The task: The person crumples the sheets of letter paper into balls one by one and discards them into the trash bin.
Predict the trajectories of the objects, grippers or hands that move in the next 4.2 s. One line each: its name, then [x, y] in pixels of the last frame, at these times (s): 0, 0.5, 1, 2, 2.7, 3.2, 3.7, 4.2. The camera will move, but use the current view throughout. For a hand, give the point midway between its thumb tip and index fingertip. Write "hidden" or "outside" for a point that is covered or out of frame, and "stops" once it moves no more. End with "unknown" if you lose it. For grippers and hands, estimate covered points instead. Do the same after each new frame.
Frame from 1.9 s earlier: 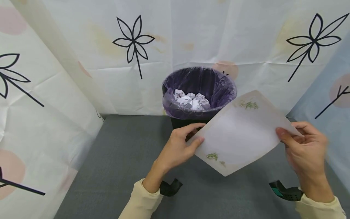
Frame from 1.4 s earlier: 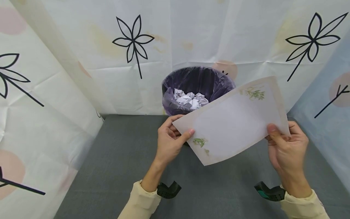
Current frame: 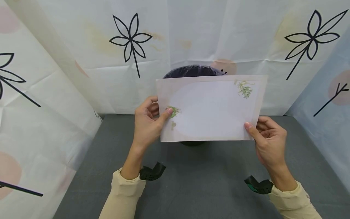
white letter paper with leaf print: [211, 109] [208, 107] [205, 110] [220, 114] [213, 117] [211, 118] [209, 120] [212, 123]
left hand: [169, 105] [170, 104] [175, 106] [200, 119] [205, 119] [204, 118] [204, 121] [204, 123]
right hand: [247, 121] [246, 127] [229, 125] [228, 116] [231, 116] [227, 117] [222, 124] [220, 123]

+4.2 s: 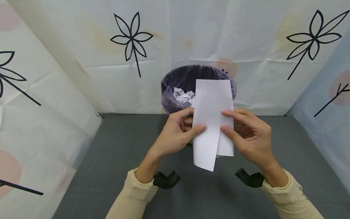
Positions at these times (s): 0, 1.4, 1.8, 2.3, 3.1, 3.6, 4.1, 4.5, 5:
white letter paper with leaf print: [213, 122] [219, 110] [219, 115] [219, 121] [215, 123] [217, 123] [215, 116] [213, 120] [214, 116]
left hand: [205, 122] [201, 111] [204, 117] [207, 121] [204, 120] [210, 121] [205, 105] [207, 114] [207, 107]
right hand: [221, 123] [233, 116] [233, 114] [230, 122] [220, 134] [225, 129] [221, 124] [221, 128] [224, 125]

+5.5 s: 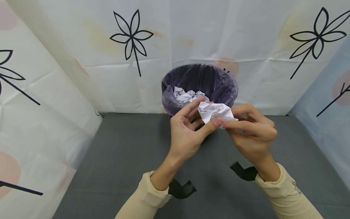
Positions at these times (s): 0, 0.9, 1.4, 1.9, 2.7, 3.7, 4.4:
white letter paper with leaf print: [216, 113] [213, 113] [214, 113] [217, 115] [212, 116] [221, 119] [217, 112]
left hand: [211, 107] [211, 111] [212, 112] [212, 111] [207, 109] [217, 115] [210, 114]
right hand: [225, 124] [219, 114] [218, 113] [218, 115] [220, 122] [222, 122] [223, 114]

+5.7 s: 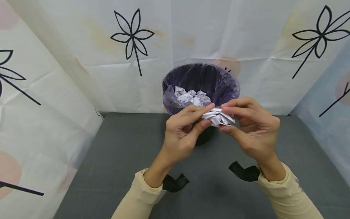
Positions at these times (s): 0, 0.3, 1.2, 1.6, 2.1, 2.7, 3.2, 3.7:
white letter paper with leaf print: [218, 117] [218, 116] [212, 107] [209, 108] [213, 110] [213, 109] [215, 106] [210, 95]
left hand: [212, 115] [211, 113] [207, 102] [211, 105] [211, 106] [213, 108] [212, 106] [207, 96]
right hand: [224, 119] [223, 117] [215, 108] [215, 109] [223, 112] [219, 112] [217, 107] [214, 95]

